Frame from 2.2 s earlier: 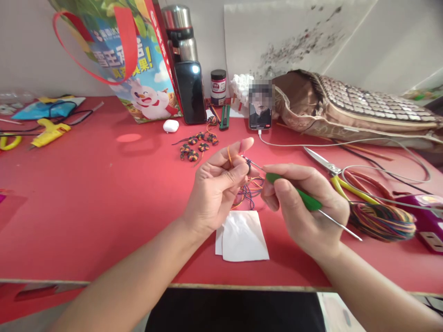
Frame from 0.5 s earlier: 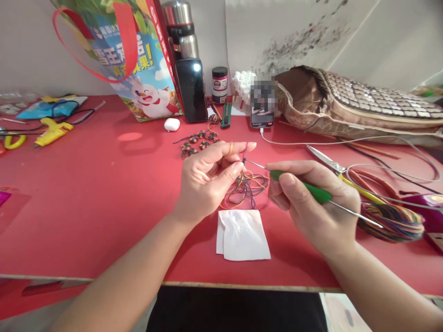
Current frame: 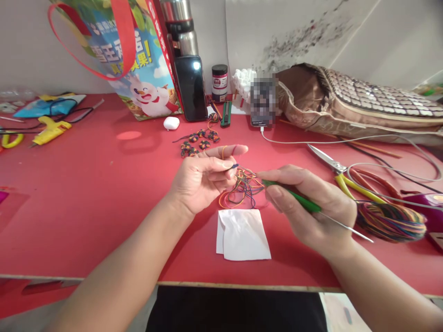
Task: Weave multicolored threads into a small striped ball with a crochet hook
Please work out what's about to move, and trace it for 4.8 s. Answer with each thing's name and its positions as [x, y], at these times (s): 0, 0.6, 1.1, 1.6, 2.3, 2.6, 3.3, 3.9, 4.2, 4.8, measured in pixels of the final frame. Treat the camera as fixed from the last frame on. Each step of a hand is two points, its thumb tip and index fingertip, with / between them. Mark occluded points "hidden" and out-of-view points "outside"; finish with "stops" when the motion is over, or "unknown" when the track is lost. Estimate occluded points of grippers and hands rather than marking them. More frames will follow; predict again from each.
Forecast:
green-handled crochet hook: [299, 197] [305, 177] [301, 177] [298, 186] [292, 184] [293, 188] [283, 189] [273, 194] [277, 191] [277, 191]
multicolored thread crochet piece: [235, 168] [240, 171] [254, 168] [260, 174] [255, 170] [251, 171] [245, 165] [248, 164] [244, 164] [244, 163]
left hand: [233, 165]/[242, 151] [241, 173]/[252, 158] [263, 165]/[259, 152] [268, 175]/[263, 158] [262, 171]/[259, 156] [255, 169]/[255, 155] [249, 159]/[244, 144] [253, 161]/[241, 152] [247, 159]/[240, 145] [248, 160]/[241, 144]
right hand: [266, 189]/[253, 184] [281, 165]/[271, 171] [283, 162]/[272, 166] [284, 173]/[274, 175] [277, 172]/[267, 170] [274, 174]/[265, 171] [266, 176]/[254, 167] [257, 187]/[250, 169] stops

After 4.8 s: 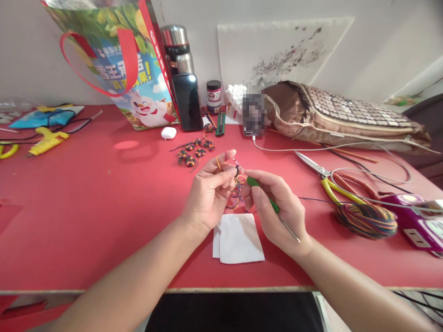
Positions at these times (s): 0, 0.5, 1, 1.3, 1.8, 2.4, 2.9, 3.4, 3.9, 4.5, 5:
green-handled crochet hook: [267, 196] [268, 197] [270, 200] [272, 201] [276, 199] [276, 195] [276, 191] [276, 192] [275, 193] [273, 199] [277, 197]
multicolored thread crochet piece: [237, 171] [232, 171] [227, 171] [223, 173] [225, 177] [237, 181] [238, 176] [242, 178] [245, 179] [247, 180] [238, 178]
left hand: [240, 167]/[233, 154] [234, 168]/[230, 152] [229, 170]/[229, 155] [225, 172]/[231, 159] [223, 176]/[229, 165] [241, 178]/[242, 165] [243, 170]/[239, 158] [247, 176]/[239, 156] [253, 180]/[236, 134] [256, 178]/[234, 142] [241, 176]/[235, 141]
right hand: [251, 189]/[243, 176] [251, 191]/[241, 178] [251, 194]/[240, 182] [253, 197]/[240, 187] [257, 195]/[247, 187] [260, 190]/[252, 180] [264, 182]/[254, 176] [263, 185]/[253, 177] [261, 183]/[253, 178] [258, 193]/[250, 177] [261, 193]/[251, 179]

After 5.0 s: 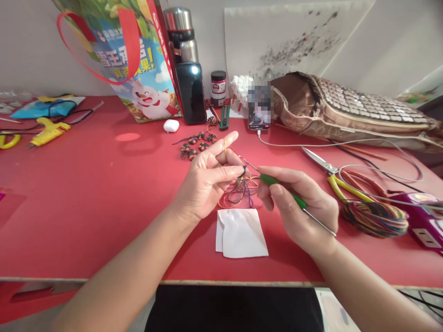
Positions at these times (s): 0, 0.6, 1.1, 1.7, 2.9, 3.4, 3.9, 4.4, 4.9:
green-handled crochet hook: [286, 191] [292, 194] [296, 197] [298, 190] [298, 194] [296, 194] [292, 196] [302, 195] [301, 188]
multicolored thread crochet piece: [244, 172] [231, 170] [228, 177] [230, 176] [233, 180] [245, 176] [244, 177] [232, 174] [254, 177]
left hand: [247, 168]/[241, 134] [230, 172]/[243, 139] [225, 176]/[254, 154] [227, 178]/[251, 155] [233, 178]/[249, 160] [251, 174]/[247, 143] [250, 175]/[244, 137] [236, 174]/[252, 148] [263, 177]/[258, 140]
right hand: [268, 188]/[258, 172] [270, 192]/[262, 175] [271, 195]/[263, 181] [277, 187]/[262, 180] [272, 192]/[261, 186] [270, 188]/[259, 180] [266, 189]/[254, 179] [275, 192]/[265, 180] [282, 182]/[274, 172]

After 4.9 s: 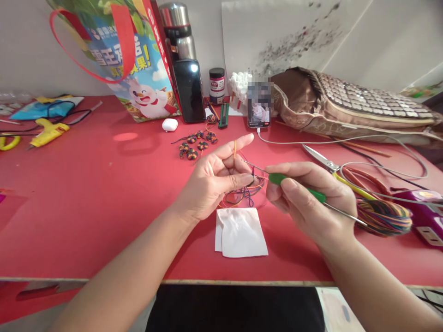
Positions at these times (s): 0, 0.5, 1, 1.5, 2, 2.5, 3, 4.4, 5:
green-handled crochet hook: [300, 187] [295, 187] [293, 185] [278, 192] [281, 192] [294, 187] [303, 188] [288, 190] [302, 187]
multicolored thread crochet piece: [252, 176] [249, 174] [246, 172] [246, 174] [248, 178] [239, 174] [232, 181] [237, 179] [228, 179]
left hand: [261, 176]/[256, 138] [256, 169]/[254, 139] [251, 166]/[250, 140] [257, 171]/[240, 128] [262, 176]/[244, 133] [253, 173]/[248, 145] [241, 179]/[253, 155] [249, 176]/[250, 144] [234, 177]/[251, 153]
right hand: [280, 181]/[272, 171] [275, 178]/[265, 170] [274, 176]/[266, 170] [259, 183]/[250, 173] [259, 187]/[248, 173] [273, 183]/[262, 173] [282, 188]/[271, 179] [265, 184]/[251, 179] [276, 184]/[269, 179]

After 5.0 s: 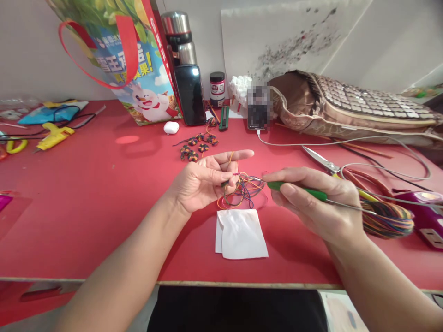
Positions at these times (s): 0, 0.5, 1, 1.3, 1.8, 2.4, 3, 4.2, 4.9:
green-handled crochet hook: [300, 189] [293, 186] [283, 197] [290, 195] [296, 192] [295, 186] [292, 186] [272, 203] [275, 196]
multicolored thread crochet piece: [228, 181] [244, 177] [250, 181] [234, 176] [230, 177] [248, 173] [246, 172] [249, 188] [254, 184]
left hand: [234, 178]/[251, 155] [254, 173]/[253, 141] [259, 174]/[258, 148] [242, 171]/[248, 145] [238, 174]/[250, 151] [256, 180]/[248, 139] [252, 174]/[245, 134] [256, 191]/[254, 152] [265, 188]/[256, 171]
right hand: [275, 186]/[268, 180] [272, 176]/[263, 173] [262, 189]/[253, 175] [267, 190]/[255, 178] [272, 186]/[260, 180] [273, 181]/[264, 172] [270, 178]/[262, 169] [249, 197]/[246, 192] [260, 189]/[255, 182]

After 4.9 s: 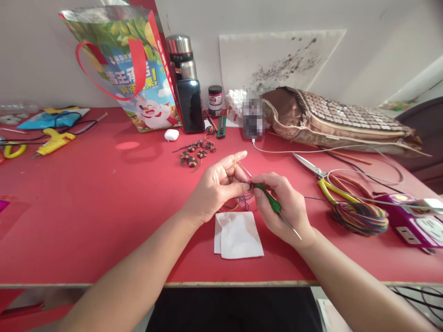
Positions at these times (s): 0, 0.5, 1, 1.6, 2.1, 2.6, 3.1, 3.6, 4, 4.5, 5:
green-handled crochet hook: [269, 197] [275, 196] [280, 190] [278, 201] [287, 193] [285, 182] [290, 181] [303, 188] stops
multicolored thread crochet piece: [250, 187] [248, 185] [253, 187] [254, 190] [255, 188] [252, 186] [256, 186] [256, 201] [255, 196] [253, 195] [254, 192]
left hand: [259, 190]/[251, 175] [258, 188]/[246, 148] [259, 188]/[260, 156] [264, 205]/[262, 156] [262, 192]/[264, 161] [258, 191]/[259, 150] [263, 192]/[262, 147] [264, 208]/[279, 166] [263, 202]/[275, 157] [262, 200]/[272, 157] [258, 194]/[266, 155]
right hand: [255, 192]/[250, 185] [260, 190]/[256, 182] [269, 186]/[264, 176] [260, 195]/[251, 185] [261, 190]/[267, 179] [274, 173]/[269, 172] [280, 173]/[272, 175] [292, 172]/[285, 191] [293, 168]/[284, 185] [293, 170]/[285, 187] [292, 170]/[286, 189]

